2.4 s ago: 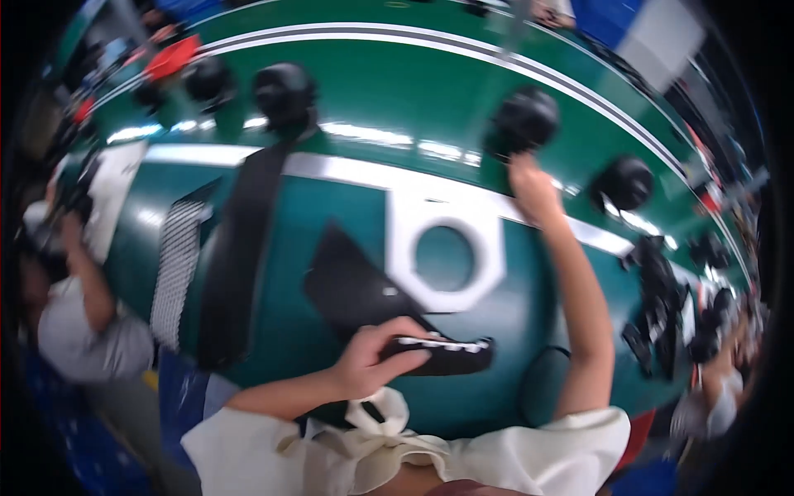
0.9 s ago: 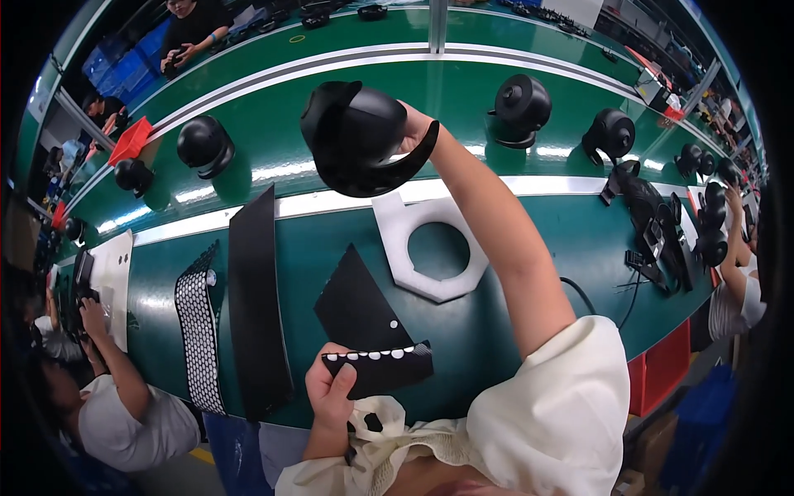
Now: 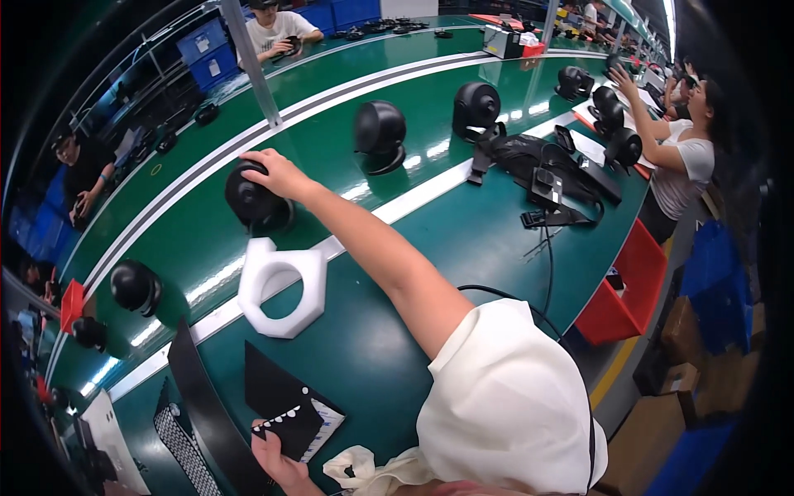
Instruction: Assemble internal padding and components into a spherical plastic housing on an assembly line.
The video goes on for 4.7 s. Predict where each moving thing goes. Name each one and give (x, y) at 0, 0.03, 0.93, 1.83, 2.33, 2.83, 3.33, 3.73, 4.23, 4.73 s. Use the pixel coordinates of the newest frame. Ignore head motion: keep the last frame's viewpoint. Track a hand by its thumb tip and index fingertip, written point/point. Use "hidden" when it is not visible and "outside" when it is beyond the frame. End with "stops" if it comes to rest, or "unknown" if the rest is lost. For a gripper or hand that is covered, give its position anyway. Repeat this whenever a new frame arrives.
black spherical housing with crescent base: (257, 193) (256, 199) (299, 199) stops
black spherical housing with crescent base: (135, 286) (135, 286) (135, 286) (264, 287) (293, 303) (288, 303) (288, 303) (288, 303) (288, 303) (280, 309)
black sheet of adhesive pads: (293, 419) (291, 420) (280, 433) (273, 443) (292, 447) (313, 412) (296, 413) (295, 414) (293, 409) (317, 406)
left hand: (270, 433)/(274, 429) (270, 433)/(272, 429) (274, 451)/(273, 445) (246, 466)/(250, 459) (251, 458)/(259, 452) (313, 429)/(281, 413) (309, 423)/(289, 412) (304, 419)/(291, 413) (298, 413)/(290, 414) (315, 413)/(305, 411)
right hand: (246, 176)/(244, 157) (245, 179)/(241, 160) (152, 278)/(123, 289) (301, 298)/(294, 241) (335, 307)/(284, 248) (361, 270)/(349, 258) (332, 391)/(316, 375) (318, 398)/(288, 375) (324, 398)/(315, 397) (268, 298)/(247, 263)

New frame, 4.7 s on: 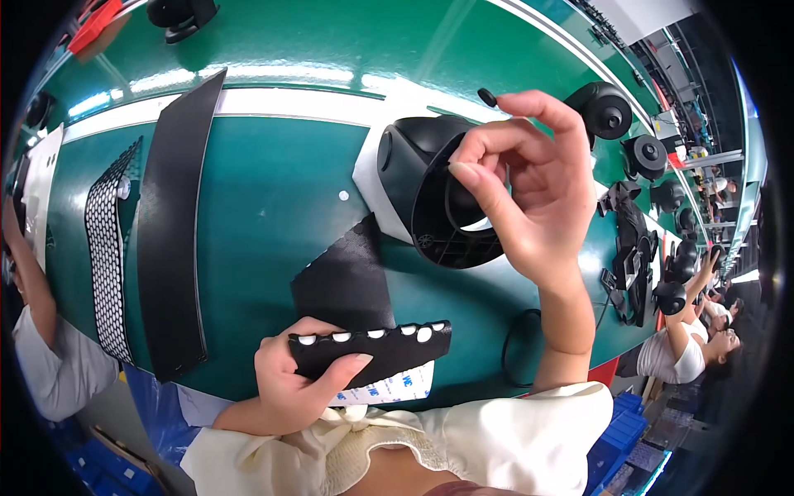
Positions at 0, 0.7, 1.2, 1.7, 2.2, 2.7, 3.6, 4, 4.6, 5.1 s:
black spherical housing with crescent base: (440, 186) (435, 177) (464, 182) (463, 178) (456, 174) (458, 203) (458, 203) (432, 197) (425, 196) (437, 183)
black sheet of adhesive pads: (372, 347) (427, 318) (433, 327) (418, 327) (408, 319) (405, 326) (414, 328) (419, 345) (414, 343) (404, 329)
left hand: (364, 356)/(345, 342) (417, 329)/(416, 294) (415, 337)/(422, 297) (392, 327)/(399, 300) (381, 314)/(381, 292) (386, 342)/(384, 301) (401, 330)/(389, 322) (408, 358)/(405, 340) (399, 358)/(396, 333) (393, 337)/(389, 321)
right hand: (465, 167)/(501, 97) (454, 185)/(442, 172) (579, 193)/(580, 181) (547, 189)/(545, 177) (518, 199)/(529, 174) (530, 283)/(547, 245) (453, 362)/(452, 342) (456, 250)/(477, 187) (440, 258)/(461, 225) (437, 273)/(424, 277)

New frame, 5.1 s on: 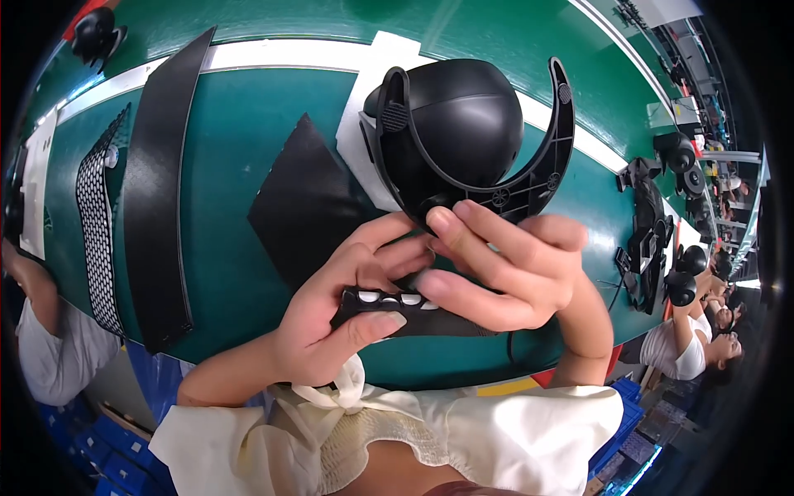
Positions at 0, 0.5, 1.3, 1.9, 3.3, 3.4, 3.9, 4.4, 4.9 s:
black spherical housing with crescent base: (457, 136) (450, 143) (449, 157) (444, 157) (433, 153) (433, 153) (433, 153) (433, 153) (452, 164)
black sheet of adhesive pads: (409, 314) (451, 306) (450, 318) (442, 322) (387, 323) (392, 334) (409, 329) (427, 307) (476, 327)
left hand: (396, 323)/(392, 302) (429, 320)/(425, 305) (419, 337)/(423, 318) (411, 337)/(414, 320) (410, 331)/(409, 308) (409, 333)/(412, 310) (410, 332)/(404, 307) (423, 317)/(415, 302) (453, 341)/(454, 332)
right hand: (451, 246)/(436, 252) (520, 205)/(527, 194) (508, 233)/(506, 216) (490, 213)/(487, 213) (436, 341)/(433, 318) (440, 352)/(438, 329) (435, 367)/(449, 329) (470, 380)/(463, 370) (518, 267)/(556, 214)

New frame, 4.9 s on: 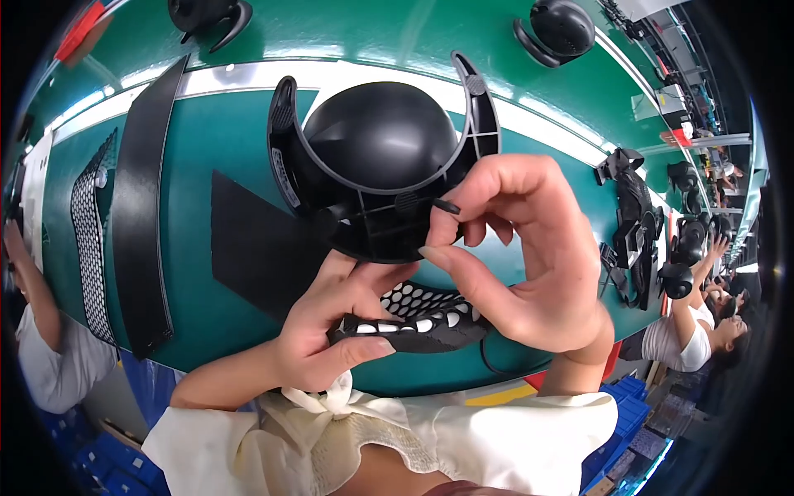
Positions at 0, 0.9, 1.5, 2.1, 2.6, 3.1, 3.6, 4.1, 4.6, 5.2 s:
black spherical housing with crescent base: (378, 164) (376, 167) (377, 163) (378, 166) (379, 170) (370, 173) (372, 172) (369, 178) (380, 178) (598, 87)
black sheet of adhesive pads: (412, 326) (411, 325) (406, 314) (404, 312) (402, 313) (399, 315) (398, 317) (393, 315) (396, 311) (373, 301)
left hand: (386, 340)/(388, 332) (399, 340)/(399, 321) (383, 330)/(391, 300) (377, 327)/(376, 311) (377, 327)/(378, 312) (372, 336)/(382, 307) (379, 332)/(372, 314) (382, 322)/(373, 303) (380, 312)/(372, 297) (368, 303)/(377, 288)
right hand: (442, 258)/(464, 192) (438, 250)/(451, 173) (487, 212)/(485, 199) (486, 222)/(485, 204) (489, 212)/(477, 167) (461, 215)/(434, 183) (396, 276)/(423, 188) (398, 267)/(418, 203) (435, 222)/(422, 209) (568, 110)/(570, 112)

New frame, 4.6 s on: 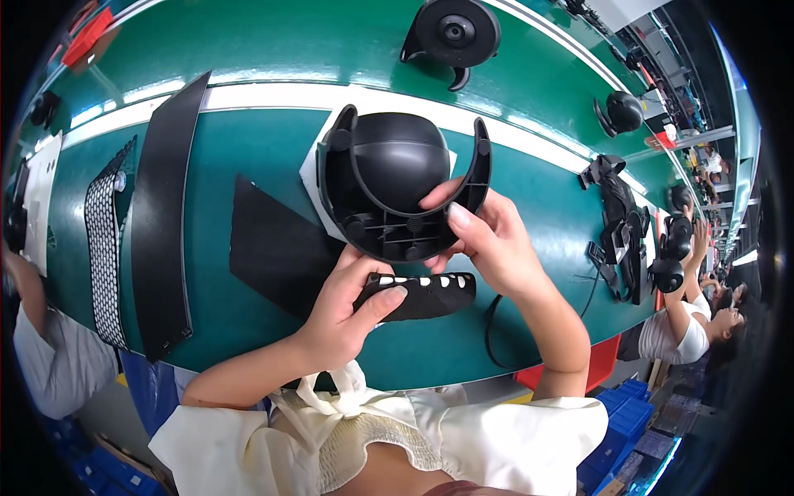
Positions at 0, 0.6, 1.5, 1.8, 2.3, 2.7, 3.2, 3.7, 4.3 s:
black spherical housing with crescent base: (399, 181) (574, 100) (583, 104) stops
black spherical housing with crescent base: (622, 112) (622, 112) (622, 112) (622, 112) (622, 112) (661, 145) (655, 160) (641, 93) (404, 96)
black sheet of adhesive pads: (412, 296) (390, 292) (373, 289) (315, 332) (276, 349) (252, 344) (250, 341) (315, 339) (276, 227)
left hand: (398, 297)/(390, 287) (385, 293)/(392, 281) (378, 295)/(370, 285) (335, 369)/(348, 338) (322, 382)/(336, 353) (301, 379)/(309, 360) (293, 363)/(312, 337) (346, 360)/(369, 328) (243, 183)/(285, 177)
right hand: (442, 215)/(429, 208) (548, 123)/(550, 126) (611, 177)/(617, 180) (627, 155)/(635, 158) (624, 146)/(637, 110) (661, 159)/(660, 149) (679, 179)/(666, 155) (660, 141)/(635, 99) (422, 142)/(464, 102)

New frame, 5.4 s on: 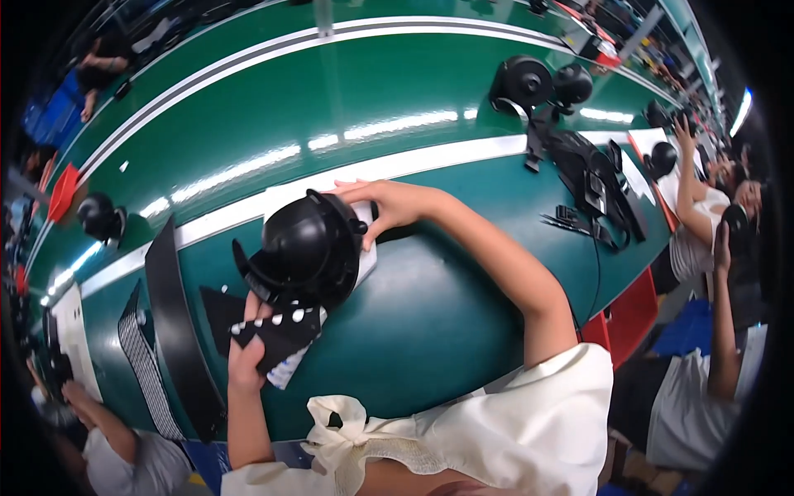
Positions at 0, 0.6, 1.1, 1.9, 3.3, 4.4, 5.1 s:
black spherical housing with crescent base: (305, 250) (330, 258) (330, 263) (330, 263) (307, 264) (324, 259) (328, 267)
black sheet of adhesive pads: (275, 337) (296, 339) (308, 384) (303, 366) (319, 367) (328, 355) (341, 366)
left hand: (256, 340)/(260, 284) (280, 348)/(282, 312) (310, 396)/(298, 368) (320, 369)/(309, 352) (345, 369)/(333, 355) (338, 369)/(327, 353) (346, 374)/(331, 357)
right hand: (370, 253)/(327, 205) (381, 280)/(346, 191) (367, 392)/(343, 345) (385, 363)/(339, 332) (312, 306)/(281, 308) (383, 224)/(363, 202) (360, 370)/(355, 351)

